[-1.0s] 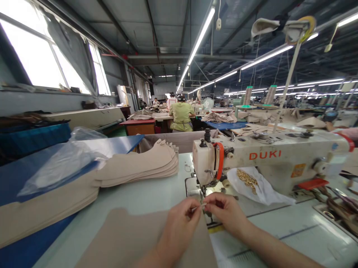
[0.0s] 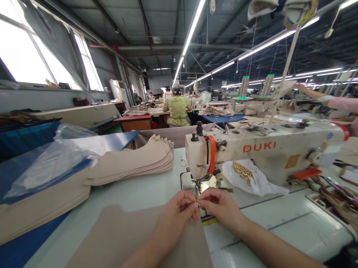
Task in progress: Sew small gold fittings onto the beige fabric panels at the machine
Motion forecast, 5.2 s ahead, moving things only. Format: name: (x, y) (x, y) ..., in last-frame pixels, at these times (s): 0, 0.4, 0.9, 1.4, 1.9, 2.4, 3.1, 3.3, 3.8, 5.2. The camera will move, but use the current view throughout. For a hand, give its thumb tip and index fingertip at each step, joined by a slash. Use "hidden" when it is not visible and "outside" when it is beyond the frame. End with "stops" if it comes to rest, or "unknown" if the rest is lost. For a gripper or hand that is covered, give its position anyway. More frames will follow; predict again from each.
beige fabric panel: (137, 238) (137, 238) (137, 238) (137, 238) (137, 238) (137, 238) (137, 238) (137, 238) (138, 239) (143, 242)
small beige fabric tab: (196, 204) (195, 203) (196, 209) (195, 212) (197, 204) (197, 207) (197, 206) (197, 205) (199, 203) (198, 203)
small gold ring fitting: (199, 203) (200, 203) (198, 206) (196, 210) (199, 204) (198, 204) (199, 204) (198, 203) (194, 203) hidden
left hand: (199, 203)/(195, 204) (196, 195)/(196, 199) (200, 210)/(196, 209) (194, 215)/(192, 214) (200, 209)/(192, 207) (197, 207)/(193, 209) (196, 207)/(200, 210) (195, 208)/(199, 211) (189, 217)/(189, 197) (194, 204)/(197, 210)
right hand: (199, 203)/(199, 204) (200, 202)/(203, 202) (198, 207)/(203, 206) (198, 216)/(201, 213) (201, 205)/(204, 209) (199, 208)/(203, 207) (201, 207)/(199, 210) (203, 207)/(200, 211) (202, 207)/(200, 209) (211, 214)/(209, 219)

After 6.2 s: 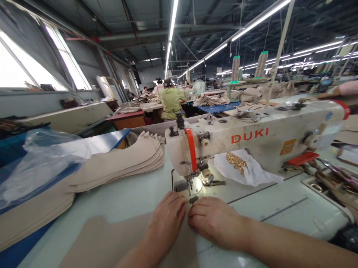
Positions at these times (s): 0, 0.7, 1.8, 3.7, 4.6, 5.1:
beige fabric panel: (129, 242) (127, 244) (141, 227) (143, 222) (146, 213) (145, 216)
small beige fabric tab: (187, 203) (187, 203) (191, 189) stops
left hand: (183, 203)/(188, 210) (185, 203)/(187, 211) (189, 193)/(194, 195) unknown
right hand: (191, 228)/(192, 229) (191, 223)/(188, 222) (196, 206)/(196, 205) (194, 210)/(195, 208) (194, 205)/(194, 204) (193, 204)/(192, 205)

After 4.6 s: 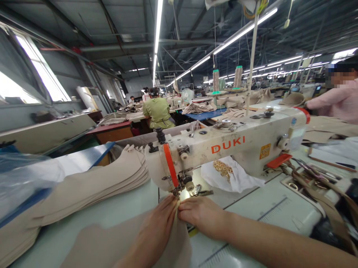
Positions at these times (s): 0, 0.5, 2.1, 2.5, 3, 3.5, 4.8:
beige fabric panel: (128, 241) (125, 246) (93, 184) (87, 188) stops
beige fabric panel: (16, 234) (16, 234) (16, 234) (16, 234) outside outside hidden
left hand: (174, 210)/(179, 201) (174, 209)/(179, 200) (112, 188)/(110, 179) (55, 230)/(38, 214) unknown
right hand: (182, 223)/(183, 222) (181, 221)/(181, 222) (183, 232)/(179, 243) (184, 233)/(179, 245) (184, 232)/(183, 245) stops

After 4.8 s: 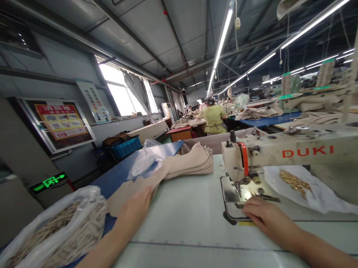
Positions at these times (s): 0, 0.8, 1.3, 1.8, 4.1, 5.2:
beige fabric panel: (137, 190) (195, 231) (195, 231) (198, 231) (203, 199) (203, 199)
left hand: (145, 198)/(151, 192) (211, 230)/(212, 211) unknown
right hand: (247, 213)/(246, 222) (242, 221)/(231, 210) (241, 221)/(232, 207) (241, 223)/(231, 210) (244, 220)/(235, 214) (243, 206)/(238, 203)

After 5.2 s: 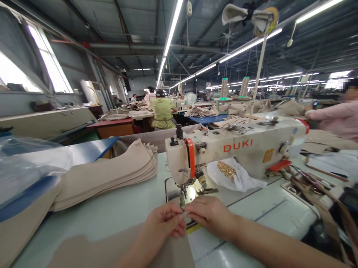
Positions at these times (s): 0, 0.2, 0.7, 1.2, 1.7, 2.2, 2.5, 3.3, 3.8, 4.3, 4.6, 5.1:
small gold ring fitting: hidden hidden hidden hidden hidden hidden (229, 172) (197, 205) (189, 207) (183, 208) stops
left hand: (188, 214)/(182, 218) (188, 214)/(182, 218) (186, 214)/(183, 217) (185, 214)/(183, 218) (186, 215)/(183, 218) (186, 215)/(183, 220) (186, 215)/(182, 218) (186, 214)/(183, 220) (184, 214)/(184, 222) (177, 213)/(177, 219) (180, 214)/(179, 222) (183, 216)/(181, 226)
right hand: (189, 218)/(184, 215) (200, 211)/(194, 207) (238, 184)/(233, 185) (242, 188)/(241, 191) (234, 180)/(234, 181) (233, 179)/(231, 179) (231, 175)/(229, 178) (200, 207)/(199, 205) (189, 209)/(190, 205) (181, 208)/(182, 207) (184, 208)/(182, 210) (187, 212)/(183, 215)

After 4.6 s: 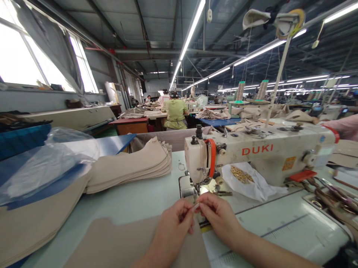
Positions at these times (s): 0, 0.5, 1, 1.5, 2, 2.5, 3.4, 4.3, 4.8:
beige fabric panel: (135, 244) (135, 244) (135, 244) (135, 244) (135, 244) (135, 244) (135, 244) (135, 244) (136, 256)
small beige fabric tab: (195, 207) (196, 209) (196, 210) (194, 208) (195, 217) (196, 218) (197, 212) (198, 212) (199, 208)
small gold ring fitting: (198, 205) (198, 207) (197, 209) (198, 208) (197, 214) (198, 215) (199, 210) (199, 210) (194, 209)
left hand: (195, 210)/(194, 218) (198, 212)/(196, 221) (197, 209)/(195, 211) (198, 205)/(196, 206) (197, 220)/(194, 219) (193, 220)/(192, 219) (198, 213)/(193, 214) (197, 214)/(198, 220) (186, 228)/(188, 208)
right hand: (199, 205)/(196, 207) (201, 209)/(198, 212) (199, 213)/(200, 215) (199, 208)/(200, 208) (197, 216)/(198, 216) (200, 218)/(202, 220) (200, 213)/(201, 208) (203, 213)/(200, 218) (197, 212)/(201, 214)

